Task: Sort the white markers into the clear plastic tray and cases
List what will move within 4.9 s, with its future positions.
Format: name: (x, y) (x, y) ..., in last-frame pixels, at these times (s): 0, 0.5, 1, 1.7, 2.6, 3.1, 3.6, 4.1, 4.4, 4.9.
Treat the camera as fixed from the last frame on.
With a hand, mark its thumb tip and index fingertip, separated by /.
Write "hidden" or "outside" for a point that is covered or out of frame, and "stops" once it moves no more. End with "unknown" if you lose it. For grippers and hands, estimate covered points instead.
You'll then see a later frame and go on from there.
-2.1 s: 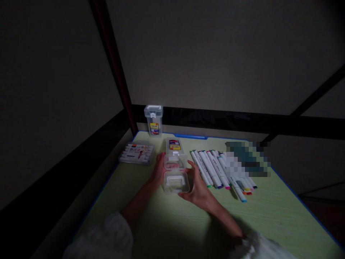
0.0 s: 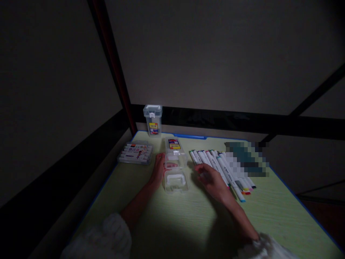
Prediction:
white marker with green ends: (196, 162) (196, 162) (196, 162) (196, 162) (194, 169) (192, 171) (194, 166) (198, 157) (198, 155) (185, 168)
left hand: (165, 153)/(165, 155) (165, 153)/(165, 155) (166, 154)/(165, 155) (166, 153)/(164, 155) (164, 155)/(164, 152) (164, 154)/(164, 153) (164, 156)/(163, 153) (156, 154)/(153, 152) (156, 157)/(149, 152) (154, 162)/(151, 152)
right hand: (200, 177)/(196, 169) (211, 171)/(207, 169) (207, 174)/(204, 174) (202, 174)/(203, 176) (194, 178)/(196, 180) (194, 178)/(196, 181) (195, 175)/(197, 181) (200, 169)/(201, 174) (202, 168)/(202, 170) (195, 174)/(196, 175)

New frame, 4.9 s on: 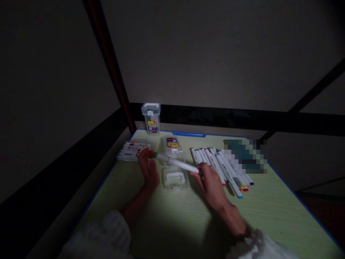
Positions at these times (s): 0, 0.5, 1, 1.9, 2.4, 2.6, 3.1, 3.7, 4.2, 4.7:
white marker with green ends: (178, 164) (175, 165) (176, 167) (190, 175) (190, 176) (189, 175) (187, 173) (181, 171) (182, 174) (185, 175)
left hand: (152, 160)/(149, 150) (148, 158)/(153, 153) (153, 157)/(159, 158) (170, 171)/(174, 176) (168, 166)/(171, 176) (168, 166)/(171, 176) (168, 166)/(169, 175) (163, 163)/(165, 172) (164, 166)/(166, 175) (180, 179)/(178, 175)
right hand: (193, 171)/(194, 173) (191, 173)/(194, 175) (191, 173)/(194, 174) (197, 166)/(203, 176) (197, 168)/(202, 178) (197, 167)/(202, 178) (196, 166)/(201, 177) (197, 168)/(199, 175) (197, 169)/(200, 177) (203, 166)/(205, 175)

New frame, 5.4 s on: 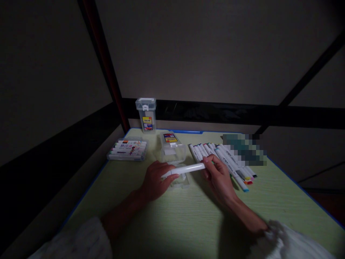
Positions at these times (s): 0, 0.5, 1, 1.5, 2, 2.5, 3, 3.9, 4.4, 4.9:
white marker with green ends: (185, 169) (191, 168) (197, 162) (193, 162) (189, 163) (183, 164) (178, 168) (175, 168) (173, 167) (171, 164)
clear plastic case with open hinged lid: (172, 153) (172, 153) (172, 153) (173, 154) (178, 159) stops
left hand: (180, 174)/(177, 171) (179, 176)/(178, 165) (170, 169)/(161, 147) (171, 171)/(163, 149) (176, 178)/(168, 150) (177, 177)/(168, 150) (176, 179)/(168, 150) stops
right hand: (204, 158)/(205, 167) (205, 162)/(204, 164) (214, 157)/(215, 161) (206, 162)/(205, 162) (196, 167)/(194, 164) (188, 173)/(185, 166) (181, 182)/(175, 170) (180, 182)/(174, 172) (179, 181)/(172, 173) (180, 180)/(171, 170)

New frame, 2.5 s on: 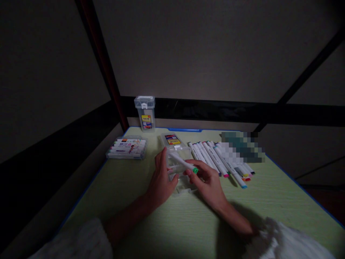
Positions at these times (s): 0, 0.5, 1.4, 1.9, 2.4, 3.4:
white marker with green ends: (182, 162) (176, 166) (174, 165) (172, 164) (170, 162) (170, 158)
right hand: (187, 171)/(184, 163) (180, 179)/(174, 168) (179, 179)/(173, 170) (178, 178)/(171, 171) (179, 177)/(170, 168) (179, 177)/(168, 166)

